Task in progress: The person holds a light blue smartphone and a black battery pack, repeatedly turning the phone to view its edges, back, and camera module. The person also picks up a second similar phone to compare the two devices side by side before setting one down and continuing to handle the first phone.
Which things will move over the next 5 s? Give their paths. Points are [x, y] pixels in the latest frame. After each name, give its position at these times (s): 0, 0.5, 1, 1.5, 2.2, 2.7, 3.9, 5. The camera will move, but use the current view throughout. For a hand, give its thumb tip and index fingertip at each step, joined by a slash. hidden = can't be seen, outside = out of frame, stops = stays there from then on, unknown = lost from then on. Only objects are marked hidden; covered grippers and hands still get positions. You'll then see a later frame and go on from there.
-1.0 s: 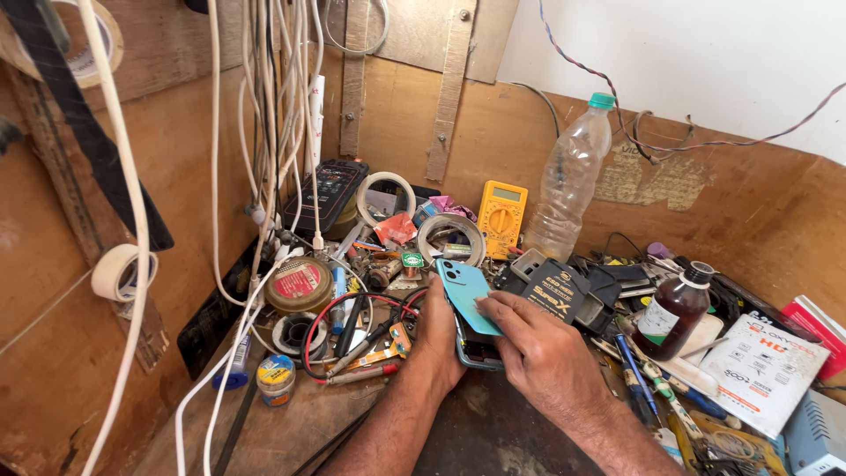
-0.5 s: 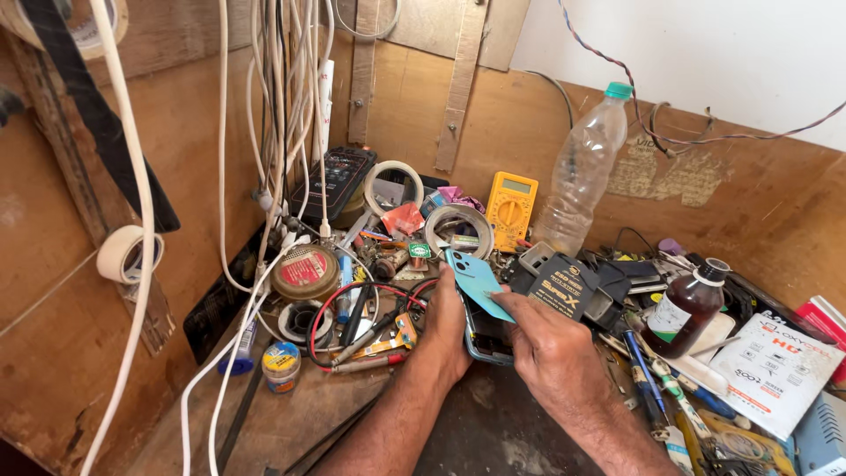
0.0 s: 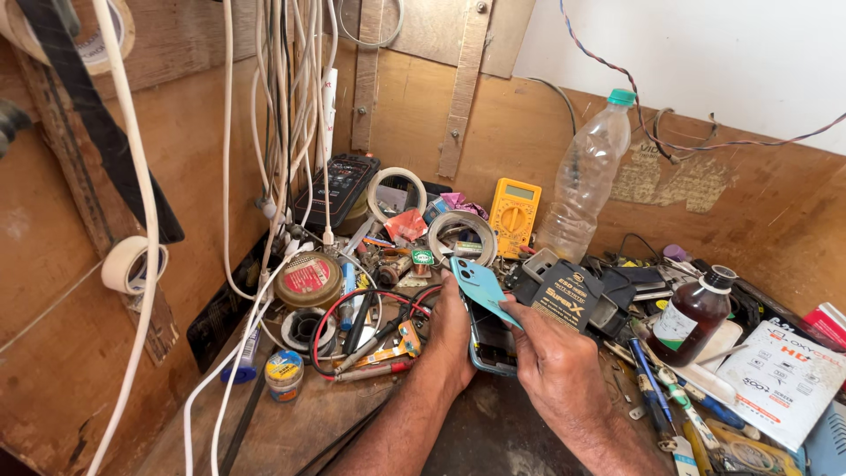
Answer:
light blue smartphone with loose back cover: [486, 312] [485, 314] [487, 297] [521, 319] [516, 321] [517, 320] [504, 323] [514, 323]
black Super X screen protector card: [566, 296] [566, 296] [566, 296] [566, 296] [566, 296] [566, 296] [616, 316] [582, 209]
left hand: [445, 272]/[494, 277] [444, 271]/[494, 278] [437, 255]/[495, 248] [499, 258]/[502, 258] [514, 282]/[491, 253] [511, 282]/[488, 253] [505, 277]/[482, 256] [522, 282]/[492, 249]
right hand: [514, 325]/[510, 303] [513, 329]/[508, 304] [509, 327]/[516, 311] [537, 332]/[545, 318] [530, 341]/[537, 325] [530, 338]/[535, 325] [604, 345]/[598, 333] [537, 261]/[543, 268]

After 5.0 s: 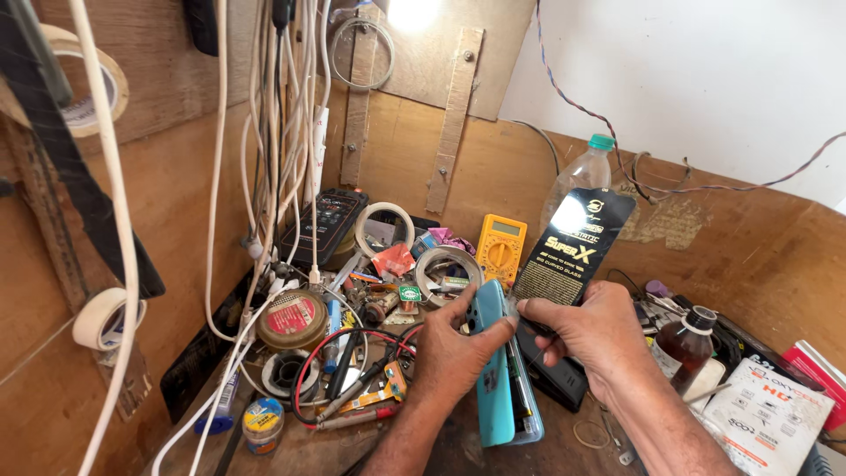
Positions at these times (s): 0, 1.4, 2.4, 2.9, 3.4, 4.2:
light blue smartphone with loose back cover: [502, 366] [511, 377] [512, 383] [512, 386] [506, 378] [504, 370]
black Super X screen protector card: [568, 255] [543, 240] [536, 251] [535, 256] [516, 251] [535, 241]
left hand: [510, 324]/[479, 289] [528, 333]/[504, 315] [523, 341]/[508, 328] [529, 343]/[507, 329] [513, 327]/[474, 309] [502, 320]/[471, 299]
right hand: [525, 303]/[531, 310] [514, 301]/[517, 303] [513, 306]/[517, 306] [508, 300]/[516, 310] [573, 348]/[543, 362] [539, 374]/[520, 366]

